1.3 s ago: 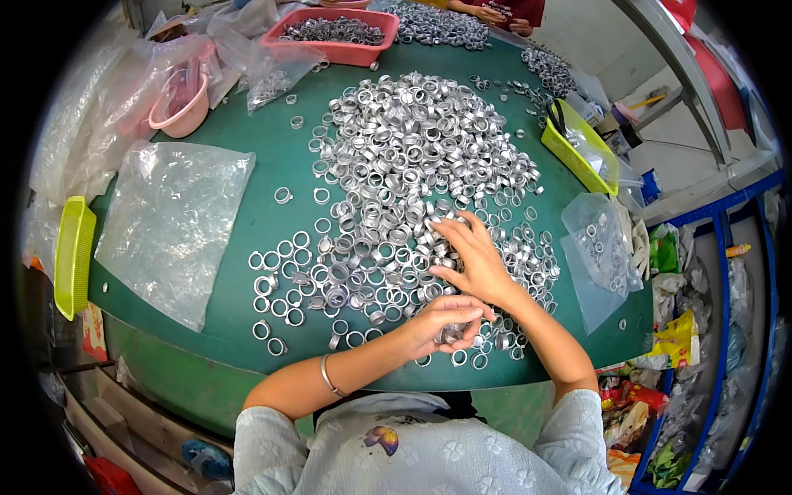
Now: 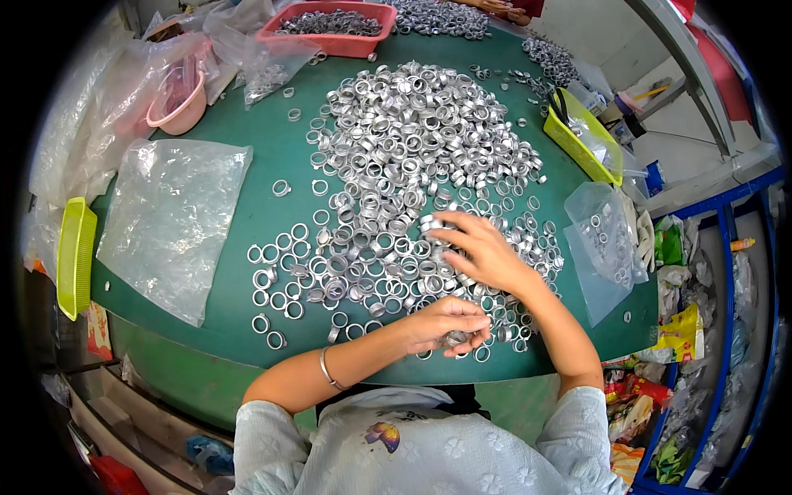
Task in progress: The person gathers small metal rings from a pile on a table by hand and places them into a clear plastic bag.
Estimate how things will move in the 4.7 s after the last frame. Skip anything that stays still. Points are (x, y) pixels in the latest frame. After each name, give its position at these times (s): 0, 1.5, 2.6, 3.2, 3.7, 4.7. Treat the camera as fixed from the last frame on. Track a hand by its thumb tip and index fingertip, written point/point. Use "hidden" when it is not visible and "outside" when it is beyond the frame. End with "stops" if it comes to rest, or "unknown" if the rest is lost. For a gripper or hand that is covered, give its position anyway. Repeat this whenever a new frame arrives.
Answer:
handful of silver metal rings: (457, 337) (467, 346) (455, 374) (467, 357) stops
left hand: (487, 318)/(486, 337) (486, 347)/(494, 353) (481, 388)/(474, 397) (492, 340)/(493, 363) (488, 322)/(507, 333) (492, 331)/(500, 346)
right hand: (450, 259)/(437, 233) (483, 271)/(473, 256) (458, 302)/(464, 288) (477, 282)/(482, 276) (491, 327)/(493, 316) (477, 292)/(480, 281)

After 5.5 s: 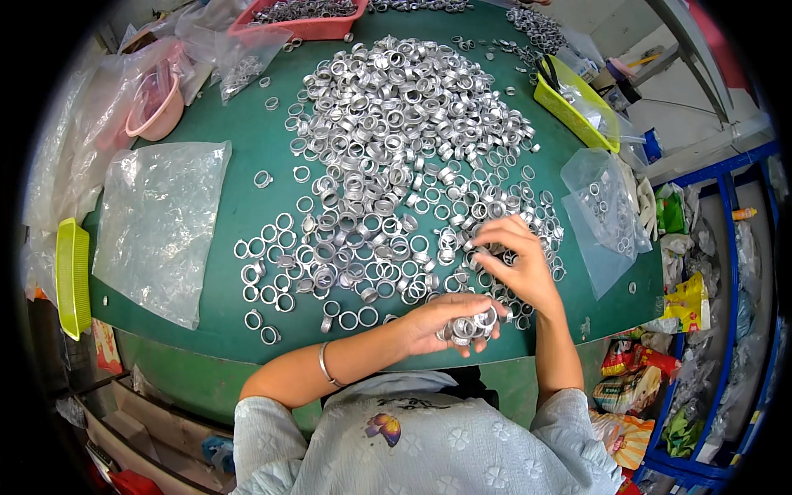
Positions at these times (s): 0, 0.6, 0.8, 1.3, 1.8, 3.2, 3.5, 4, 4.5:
handful of silver metal rings: (469, 327) (471, 330) (466, 314) (470, 323) (464, 312) (579, 189) hidden hidden hidden
clear plastic bag of rings: (601, 215) (601, 215) (601, 215) (601, 215) (601, 215) (619, 227) (615, 228) (601, 216) (601, 216)
left hand: (482, 297)/(500, 313) (489, 311)/(501, 322) (468, 276)/(494, 295) (479, 290)/(507, 313) (468, 274)/(496, 296) (593, 165)/(593, 178) (597, 188)/(594, 183) (501, 251)/(517, 238) (434, 257)/(439, 237)
right hand: (474, 266)/(475, 252) (455, 269)/(459, 260) (487, 280)/(490, 275) (436, 252)/(429, 241) (499, 258)/(491, 251) (614, 214)/(609, 219) (621, 221)/(619, 223) (599, 223)/(606, 216) (477, 284)/(491, 252)

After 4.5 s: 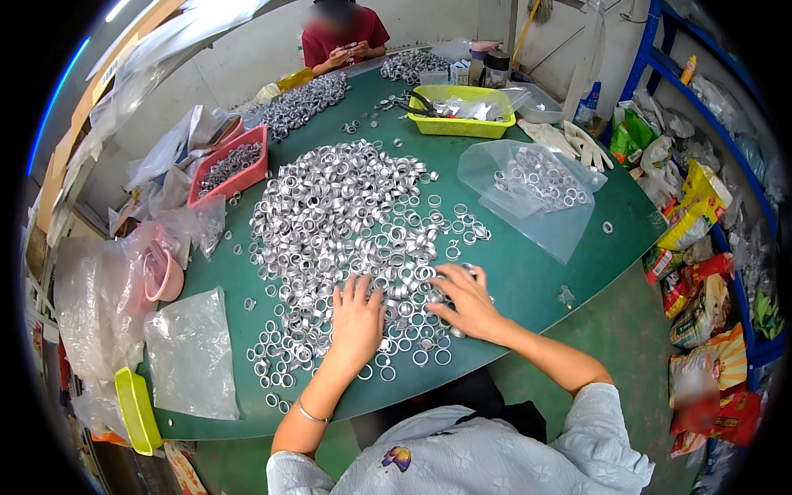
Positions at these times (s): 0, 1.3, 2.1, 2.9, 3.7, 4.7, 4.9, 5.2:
silver metal ring: hidden (476, 250) (467, 271) (466, 296) hidden hidden hidden hidden
silver metal ring: hidden hidden hidden hidden hidden hidden (464, 227) (437, 232)
left hand: (381, 308)/(378, 292) (423, 332)/(422, 316) (425, 335)/(428, 323) (429, 335)/(430, 329) (397, 299)/(396, 271) (424, 318)/(429, 299) (408, 314)/(413, 301) (379, 298)/(385, 282)
right hand: (430, 313)/(432, 282) (474, 258)/(474, 249) (467, 283)/(463, 266) (457, 298)/(451, 290) (435, 247)/(431, 226) (464, 221)/(457, 212) (463, 237)/(455, 218) (445, 246)/(437, 229)

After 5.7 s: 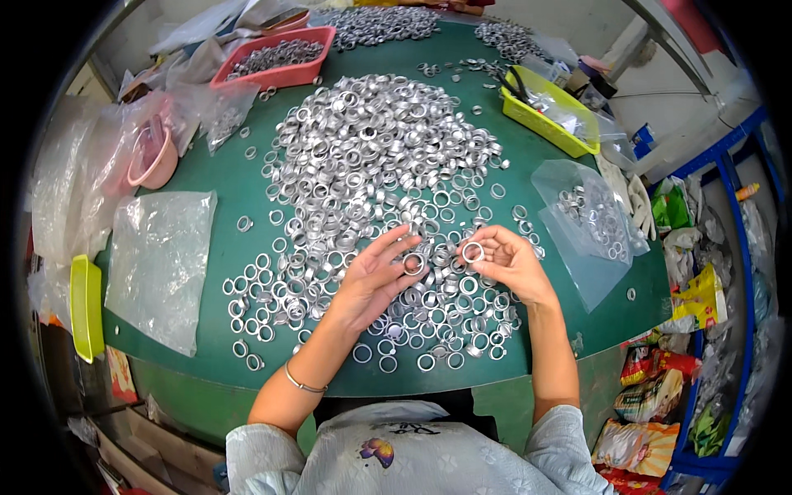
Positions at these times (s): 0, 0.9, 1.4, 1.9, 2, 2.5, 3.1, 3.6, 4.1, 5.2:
silver metal ring: (473, 252) (442, 278) hidden hidden hidden hidden hidden hidden hidden hidden
left hand: (402, 267)/(405, 227) (425, 286)/(430, 257) (424, 292)/(425, 270) (459, 338)/(469, 323) (460, 338)/(474, 322) (458, 321)/(474, 308) (433, 270)/(445, 257) (361, 263)/(364, 250) (321, 251)/(320, 231) (317, 265)/(322, 241)
right hand: (474, 267)/(471, 244) (439, 291)/(443, 271) (439, 239)/(439, 221) (446, 229)/(451, 222) (412, 238)/(415, 229) (429, 234)/(427, 220) (358, 215)/(345, 193) (396, 272)/(384, 259) (364, 273)/(349, 247) (411, 117)/(415, 104)

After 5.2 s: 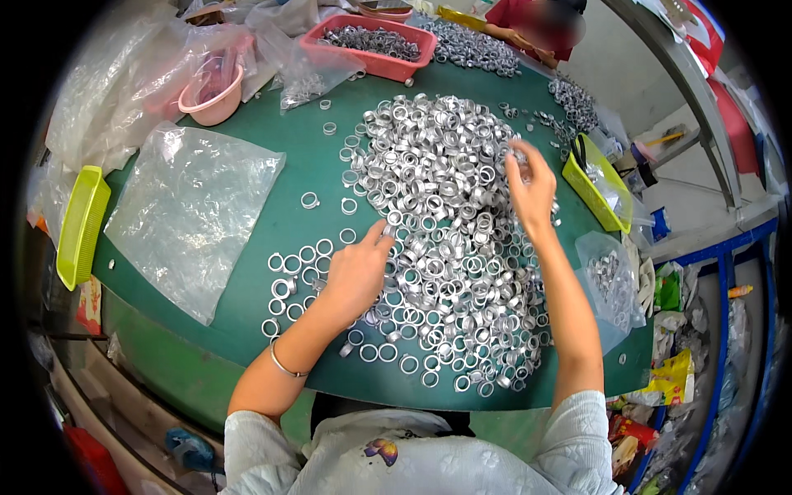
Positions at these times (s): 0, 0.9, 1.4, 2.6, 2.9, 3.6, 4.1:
left hand: (372, 266)/(385, 244) (380, 250)/(386, 241) (378, 254)/(387, 242) (366, 247)/(381, 221) (373, 239)/(380, 218) (458, 271)/(467, 263) (448, 303)/(460, 275)
right hand: (505, 158)/(508, 147) (467, 182)/(482, 161) (448, 226)/(460, 204) (488, 307)/(487, 288) (469, 229)/(473, 220) (473, 280)/(470, 267) (467, 305)/(471, 296)

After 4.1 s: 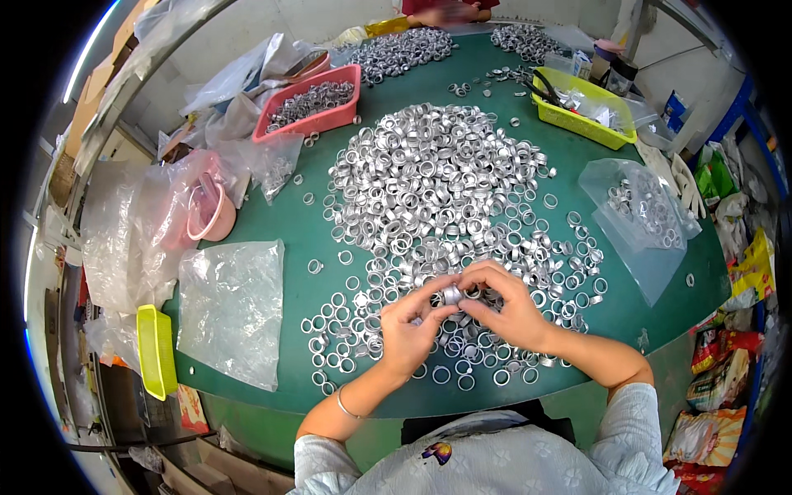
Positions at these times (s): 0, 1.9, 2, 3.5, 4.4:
small bunch of silver metal rings: (450, 296) (454, 350) (456, 352) (461, 348) (456, 339)
left hand: (450, 308)/(448, 280) (458, 305)/(489, 326) (462, 308)/(491, 331) (459, 306)/(490, 311) (454, 302)/(479, 291)
right hand: (463, 306)/(465, 295) (478, 292)/(471, 278) (476, 279)/(469, 265) (466, 274)/(460, 260) (450, 250)/(445, 246)

